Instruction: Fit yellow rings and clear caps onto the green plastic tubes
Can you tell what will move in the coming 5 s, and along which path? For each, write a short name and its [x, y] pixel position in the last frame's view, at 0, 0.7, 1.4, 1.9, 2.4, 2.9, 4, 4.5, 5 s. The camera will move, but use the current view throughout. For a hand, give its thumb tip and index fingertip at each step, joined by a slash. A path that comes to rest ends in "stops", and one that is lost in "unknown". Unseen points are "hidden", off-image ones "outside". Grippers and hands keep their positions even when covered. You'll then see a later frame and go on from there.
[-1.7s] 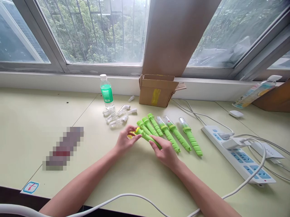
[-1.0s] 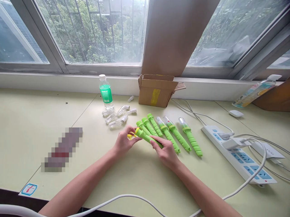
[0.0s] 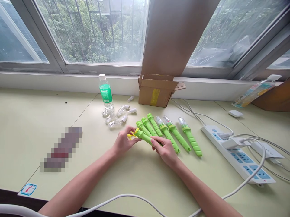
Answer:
right hand: [151, 140]/[149, 144] [148, 147]/[145, 139] [149, 144]/[148, 144] [149, 144]/[147, 143] [149, 144]/[147, 146] [149, 142]/[150, 148] [148, 143]/[147, 144] [149, 142]/[147, 147] [148, 145]/[148, 144]

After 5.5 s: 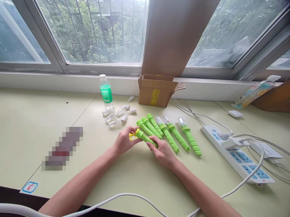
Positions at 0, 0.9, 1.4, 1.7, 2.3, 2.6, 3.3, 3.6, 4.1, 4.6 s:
right hand: [148, 143]/[146, 143] [147, 145]/[148, 142] [148, 142]/[148, 144] [148, 142]/[148, 145] [147, 144]/[148, 142] [147, 142]/[147, 142] [148, 142]/[147, 147] [146, 145]/[146, 141] [148, 142]/[147, 150] [149, 142]/[147, 149]

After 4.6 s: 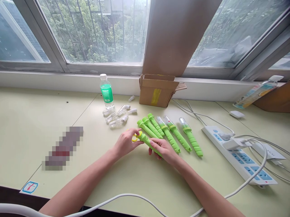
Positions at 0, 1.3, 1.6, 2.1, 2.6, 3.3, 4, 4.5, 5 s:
right hand: [150, 142]/[148, 149] [149, 143]/[148, 143] [148, 146]/[148, 143] [148, 144]/[146, 144] [147, 146]/[148, 142] [148, 144]/[145, 141] [149, 143]/[147, 144] [148, 146]/[148, 141] [149, 144]/[147, 150]

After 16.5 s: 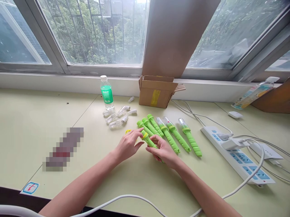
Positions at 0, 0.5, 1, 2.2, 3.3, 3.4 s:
right hand: [146, 148]/[149, 143] [147, 146]/[149, 144] [148, 144]/[149, 150] [148, 144]/[149, 149] [152, 139]/[152, 150] [152, 139]/[152, 150]

